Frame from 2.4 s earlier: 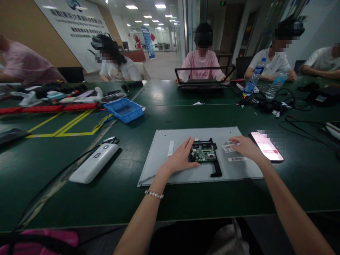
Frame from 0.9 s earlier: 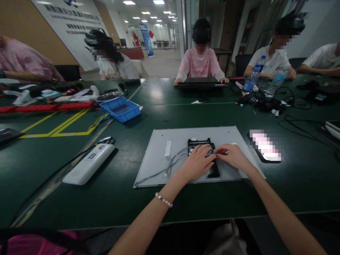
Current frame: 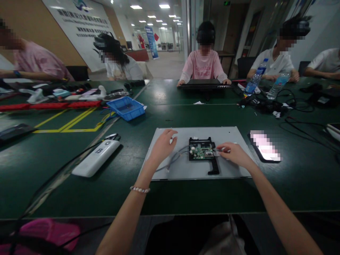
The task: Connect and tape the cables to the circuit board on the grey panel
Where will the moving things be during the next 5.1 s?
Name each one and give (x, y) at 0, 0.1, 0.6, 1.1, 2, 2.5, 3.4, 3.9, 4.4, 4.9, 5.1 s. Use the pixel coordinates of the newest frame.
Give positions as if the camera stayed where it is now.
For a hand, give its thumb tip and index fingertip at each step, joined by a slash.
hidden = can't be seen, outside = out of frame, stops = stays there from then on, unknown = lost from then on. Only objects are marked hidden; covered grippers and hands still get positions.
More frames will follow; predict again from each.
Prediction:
long white tape strip: (171, 142) (171, 142) (171, 146) (169, 146) (176, 162) (171, 157) (176, 162) (176, 161) (175, 152) (170, 148) (170, 148)
short white tape piece: (217, 153) (216, 153) (217, 154) (217, 154) (217, 154) (217, 154) (217, 154) (217, 153) (220, 150) (226, 146) hidden
left hand: (176, 138)/(179, 133) (171, 139)/(174, 134) (170, 144)/(174, 139) (164, 138)/(165, 139) (174, 165)/(178, 156) (176, 165)/(176, 155) (179, 164)/(176, 154) (181, 163)/(181, 156) (178, 164)/(181, 166) (171, 157)/(174, 158) (171, 157)/(174, 157)
right hand: (221, 153)/(217, 149) (220, 154)/(216, 150) (221, 149)/(217, 147) (225, 143)/(220, 142) (187, 172)/(175, 161) (180, 187)/(177, 167) (204, 171)/(197, 164) (221, 155)/(217, 151) (224, 151)/(223, 150) (226, 144)/(223, 141) (208, 141)/(205, 138)

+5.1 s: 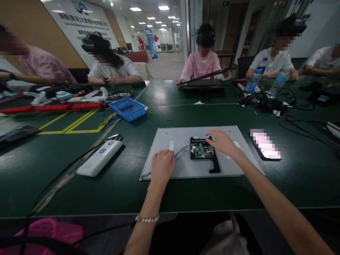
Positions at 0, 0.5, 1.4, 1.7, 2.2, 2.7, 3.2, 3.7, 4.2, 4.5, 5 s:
small white tape piece: (195, 137) (199, 136) (216, 135) (216, 135) (216, 135) (214, 136) (212, 131) (204, 133) (195, 135) stops
left hand: (172, 156)/(175, 156) (171, 156)/(174, 156) (177, 151)/(180, 149) (190, 137)/(192, 133) (198, 153)/(195, 133) (198, 135)/(184, 115) (203, 150)/(195, 130) (202, 159)/(194, 135) (201, 159)/(193, 135) (201, 157)/(194, 134) (194, 134)/(200, 132)
right hand: (209, 140)/(206, 137) (202, 135)/(200, 135) (226, 147)/(223, 143) (227, 143)/(227, 143) (228, 140)/(228, 139) (217, 138)/(216, 137) (212, 132)/(210, 131) (199, 139)/(197, 141) (207, 139)/(202, 137) (231, 141)/(227, 138) (231, 145)/(227, 141)

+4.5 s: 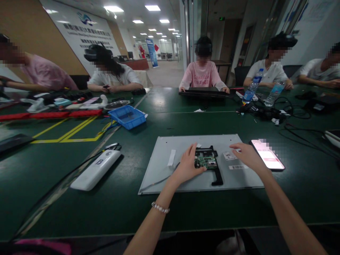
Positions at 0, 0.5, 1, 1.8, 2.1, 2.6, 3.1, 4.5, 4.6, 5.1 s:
short white tape piece: hidden hidden hidden hidden (230, 153) (227, 155) (221, 157) (220, 161) stops
left hand: (205, 168)/(197, 144) (197, 143)/(202, 141) (197, 142)/(199, 142) (196, 143)/(197, 143) (199, 141)/(201, 140) (213, 158)/(215, 155) (217, 158)/(218, 161) (216, 166)/(220, 161) (216, 166)/(220, 162) (216, 167)/(220, 163)
right hand: (234, 151)/(230, 147) (235, 155)/(230, 150) (234, 154)/(229, 151) (236, 152)/(232, 148) (234, 154)/(229, 150) (229, 155)/(225, 154) (223, 157)/(220, 154) (222, 161)/(219, 153) (222, 161)/(219, 154) (223, 161)/(220, 160)

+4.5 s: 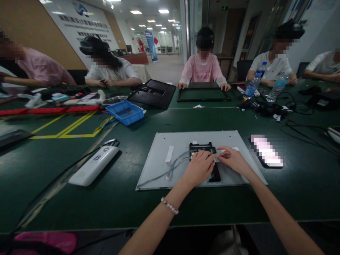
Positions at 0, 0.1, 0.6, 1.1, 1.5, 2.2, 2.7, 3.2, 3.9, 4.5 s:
long white tape strip: (169, 154) (169, 154) (169, 154) (170, 154) (170, 154) (176, 161) (176, 165) (174, 162) (178, 168) (174, 162)
left hand: (213, 163)/(217, 158) (213, 164)/(218, 159) (213, 164)/(217, 161) (186, 146)/(190, 141) (169, 151)/(172, 143) (170, 152)/(171, 152) (172, 157)/(174, 154) (175, 169)/(178, 163) (181, 173)/(178, 162) (179, 174)/(183, 170)
right hand: (220, 158)/(216, 150) (219, 158)/(216, 151) (220, 159)/(218, 157) (222, 157)/(219, 155) (223, 153)/(220, 153) (222, 150)/(216, 147) (180, 191)/(176, 178) (178, 203)/(174, 181) (205, 185)/(198, 174) (221, 159)/(219, 157)

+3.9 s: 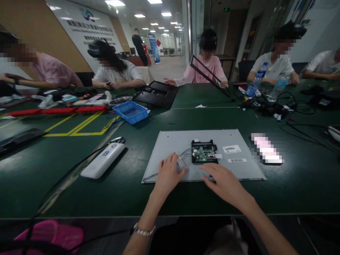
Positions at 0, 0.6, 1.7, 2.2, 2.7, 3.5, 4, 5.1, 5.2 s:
long white tape strip: (180, 162) (177, 156) (173, 152) (173, 150) (173, 150) (173, 149) hidden hidden hidden
small white tape piece: (197, 140) (197, 140) (201, 140) (209, 133) (213, 136) stops
left hand: (183, 168)/(180, 157) (181, 168)/(185, 165) (174, 161)/(176, 161) (177, 162)/(181, 158) (178, 163)/(181, 157) (173, 161)/(176, 159) (185, 150)/(186, 142) (179, 147)/(175, 137) (185, 146)/(180, 134)
right hand: (205, 177)/(199, 167) (221, 155)/(219, 153) (198, 142)/(197, 141) (208, 134)/(207, 136) (226, 141)/(221, 138) (229, 149)/(226, 149) (230, 151)/(226, 150) (231, 144)/(228, 143) (230, 144)/(226, 142)

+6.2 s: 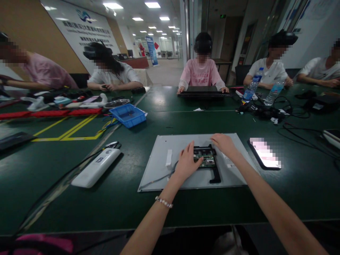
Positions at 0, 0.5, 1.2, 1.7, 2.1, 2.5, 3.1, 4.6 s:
short white tape piece: hidden hidden hidden (233, 155) (227, 155) (219, 159) (216, 158) (220, 161)
small white tape piece: (211, 140) hidden hidden (196, 145) stops
left hand: (201, 158)/(194, 142) (201, 159)/(195, 142) (201, 159)/(194, 142) (201, 155)/(195, 141) (201, 155)/(197, 141) (208, 161)/(213, 151) (214, 167)/(218, 162) (194, 151)/(196, 143)
right hand: (212, 141)/(210, 141) (200, 146)/(199, 147) (199, 147)/(197, 147) (232, 157)/(233, 153) (231, 158)/(228, 157) (223, 159)/(218, 157) (219, 159)/(214, 151) (223, 162)/(219, 161)

